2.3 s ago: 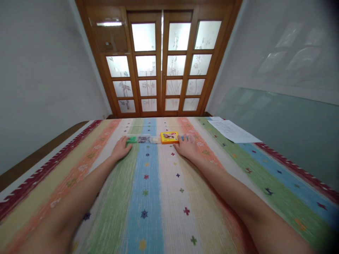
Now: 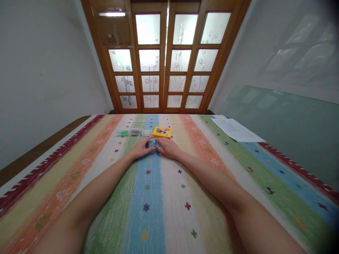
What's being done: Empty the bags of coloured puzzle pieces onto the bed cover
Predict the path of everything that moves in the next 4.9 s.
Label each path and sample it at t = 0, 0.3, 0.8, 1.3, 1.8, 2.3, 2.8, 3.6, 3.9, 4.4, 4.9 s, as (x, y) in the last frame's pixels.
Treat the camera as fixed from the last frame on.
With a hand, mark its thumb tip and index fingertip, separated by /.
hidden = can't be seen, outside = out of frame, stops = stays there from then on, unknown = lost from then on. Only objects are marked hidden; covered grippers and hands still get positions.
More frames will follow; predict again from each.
clear plastic box for blue pieces: (153, 143) (152, 143) (155, 142) (153, 141) (151, 139) (152, 137) (155, 139) (176, 132) (181, 134) (185, 134) (185, 134)
right hand: (157, 147)/(155, 143) (158, 146)/(156, 143) (162, 140)/(159, 135) (163, 141)/(158, 135) (162, 144)/(156, 140) (158, 148)/(156, 138) (158, 145)/(156, 134) (174, 134)/(175, 126) (178, 136)/(180, 130) (162, 139)/(162, 130) (162, 140)/(162, 132)

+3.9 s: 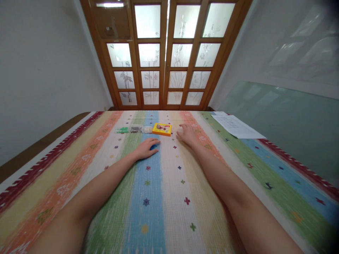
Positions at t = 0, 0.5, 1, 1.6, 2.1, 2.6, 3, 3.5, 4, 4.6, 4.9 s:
yellow plastic box with picture label: (162, 129) (159, 129) (158, 134) (153, 130) (152, 132) (152, 130) (152, 129) (151, 128) (155, 130) stops
left hand: (158, 151)/(161, 144) (157, 149)/(159, 149) (151, 137)/(148, 140) (145, 133)/(143, 130) (143, 132)/(141, 130) (142, 130)/(140, 128) (141, 130)/(140, 128) (144, 129)/(144, 129) (146, 129)/(153, 129) (157, 150)/(157, 141) (159, 151)/(161, 143)
right hand: (178, 133)/(180, 126) (162, 136)/(162, 127) (161, 136)/(161, 128) (164, 132)/(159, 126) (163, 135)/(160, 136) (165, 131)/(164, 134) (163, 131)/(158, 123) (162, 131)/(157, 122) (159, 139)/(157, 126) (166, 135)/(161, 128) (160, 132)/(158, 127)

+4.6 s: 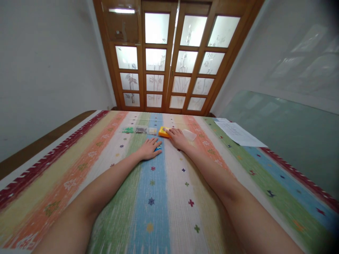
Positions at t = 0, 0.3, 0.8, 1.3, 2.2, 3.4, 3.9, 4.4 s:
small clear plastic box for pale pieces: (152, 131) (152, 131) (151, 130) (157, 137) (160, 138) (158, 135) (158, 136) (155, 135)
left hand: (161, 151)/(161, 142) (163, 152)/(165, 145) (158, 146)/(159, 142) (155, 140)/(155, 134) (157, 142)/(157, 133) (157, 140)/(156, 128) (155, 136)/(156, 131) (151, 134)/(152, 133)
right hand: (170, 137)/(166, 130) (164, 134)/(163, 129) (153, 133)/(153, 128) (161, 140)/(160, 135) (166, 136)/(163, 132) (163, 139)/(160, 133) (160, 143)/(157, 133) (159, 139)/(157, 134)

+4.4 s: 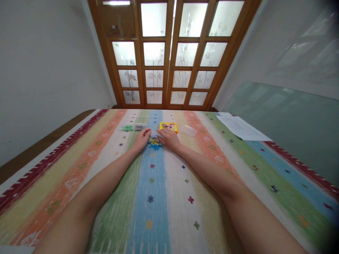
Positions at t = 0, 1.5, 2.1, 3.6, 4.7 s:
clear plastic box for dark pieces: (139, 128) (138, 128) (138, 127) (150, 130) (149, 131)
left hand: (150, 132)/(151, 130) (134, 131)/(136, 127) (140, 126)/(137, 120) (143, 135)/(150, 126) (145, 129)/(145, 122)
right hand: (158, 137)/(156, 132) (141, 131)/(141, 123) (142, 129)/(141, 123) (158, 132)/(155, 131) (152, 138)/(151, 128)

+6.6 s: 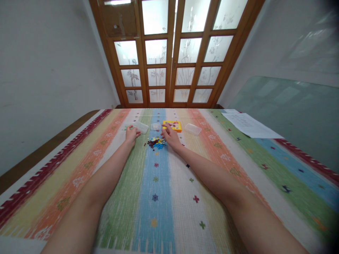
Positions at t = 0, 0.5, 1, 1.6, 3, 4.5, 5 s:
left hand: (137, 128)/(133, 126) (140, 130)/(138, 126) (141, 131)/(142, 127) (144, 133)/(145, 129) (141, 132)/(143, 128) (129, 129)/(127, 127) (133, 133)/(129, 126)
right hand: (162, 129)/(161, 126) (167, 127)/(165, 128) (174, 130)/(170, 127) (174, 129)/(170, 126) (188, 126)/(187, 124) stops

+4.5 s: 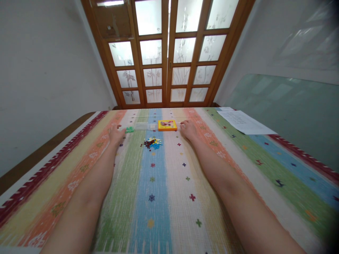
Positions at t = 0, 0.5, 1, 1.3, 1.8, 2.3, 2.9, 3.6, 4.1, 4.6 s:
clear plastic box for green pieces: (127, 129) (129, 131) (143, 131) (153, 131) (154, 132) (156, 133) (152, 129) (150, 127) (152, 128) (153, 129)
right hand: (183, 125)/(181, 124) (182, 125)/(181, 124) (180, 124)/(178, 123) (162, 131)/(160, 128) (157, 134)/(155, 133) (164, 128)/(160, 126) (163, 128)/(159, 126) (163, 131)/(159, 127) (156, 135)/(157, 125) (158, 135)/(158, 124)

